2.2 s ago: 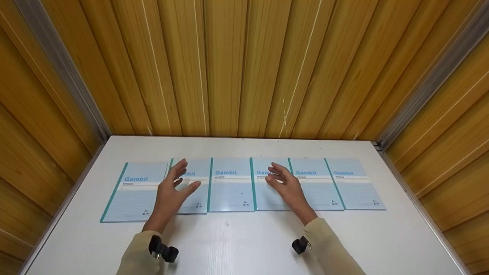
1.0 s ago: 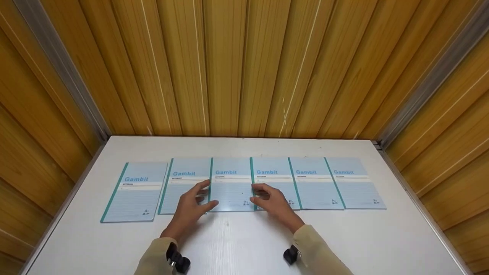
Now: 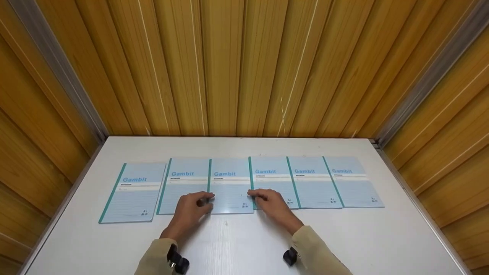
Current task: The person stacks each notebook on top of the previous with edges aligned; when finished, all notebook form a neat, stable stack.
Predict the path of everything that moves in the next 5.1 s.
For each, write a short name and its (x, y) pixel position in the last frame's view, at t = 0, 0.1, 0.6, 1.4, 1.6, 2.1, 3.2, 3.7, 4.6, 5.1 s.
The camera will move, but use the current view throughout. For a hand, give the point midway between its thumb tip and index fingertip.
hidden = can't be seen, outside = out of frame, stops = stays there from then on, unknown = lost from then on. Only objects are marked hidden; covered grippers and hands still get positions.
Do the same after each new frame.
left hand: (217, 204) (216, 205) (216, 208) (215, 214) (211, 216) (210, 220) (212, 215) (212, 210) (215, 210) (219, 207)
right hand: (255, 199) (256, 199) (256, 203) (257, 206) (259, 210) (261, 216) (259, 215) (259, 209) (256, 208) (261, 202)

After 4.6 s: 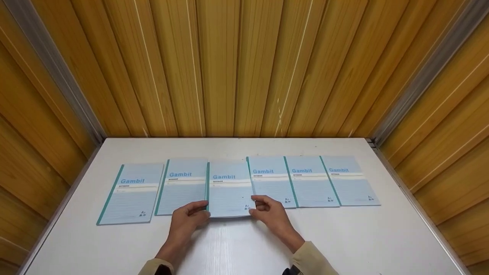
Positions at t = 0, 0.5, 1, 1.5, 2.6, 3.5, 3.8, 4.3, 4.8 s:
light blue Gambit notebook: (230, 189) (234, 183) (251, 180) (261, 181) (269, 182) stops
left hand: (213, 210) (217, 207) (234, 202) (248, 203) (257, 205) (258, 205) (258, 204) (254, 204) (253, 207)
right hand: (254, 208) (259, 202) (275, 198) (287, 198) (296, 200) (298, 200) (298, 200) (295, 204) (292, 207)

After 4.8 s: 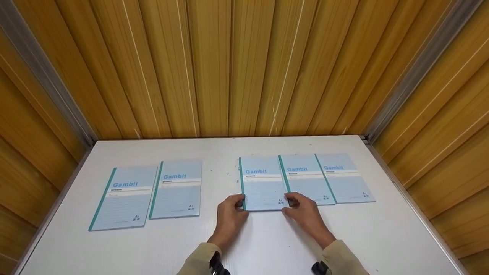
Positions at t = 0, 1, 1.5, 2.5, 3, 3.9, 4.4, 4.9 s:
light blue Gambit notebook: (264, 183) (250, 184) stops
left hand: (249, 207) (237, 210) (235, 210) (235, 210) (234, 210) (194, 203) (160, 205) (157, 211)
right hand: (288, 206) (273, 207) (273, 207) (273, 206) (273, 206) (247, 197) (225, 200) (210, 207)

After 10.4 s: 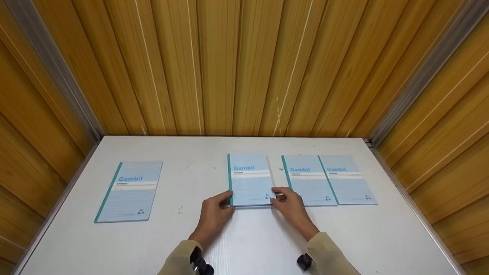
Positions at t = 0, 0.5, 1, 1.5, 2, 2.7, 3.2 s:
left hand: (236, 202) (236, 202) (235, 203) (235, 204) (235, 204) (236, 204) (224, 202)

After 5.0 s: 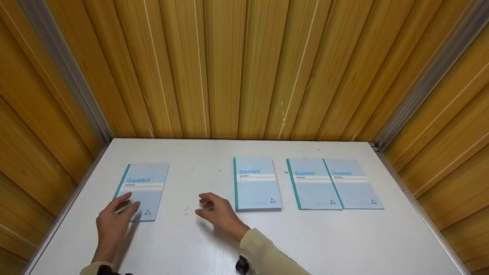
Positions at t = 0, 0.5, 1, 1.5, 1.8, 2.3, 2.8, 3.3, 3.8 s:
light blue Gambit notebook: (137, 192) (137, 192) (139, 192) (141, 193) (142, 192) (142, 192) (146, 191) (156, 193) (171, 186)
left hand: (137, 202) (116, 206) (111, 209) (115, 215) (118, 216) (118, 216) (124, 212) (134, 213) (150, 207)
right hand: (201, 206) (189, 210) (180, 209) (170, 214) (166, 216) (168, 214) (174, 206) (181, 205) (196, 199)

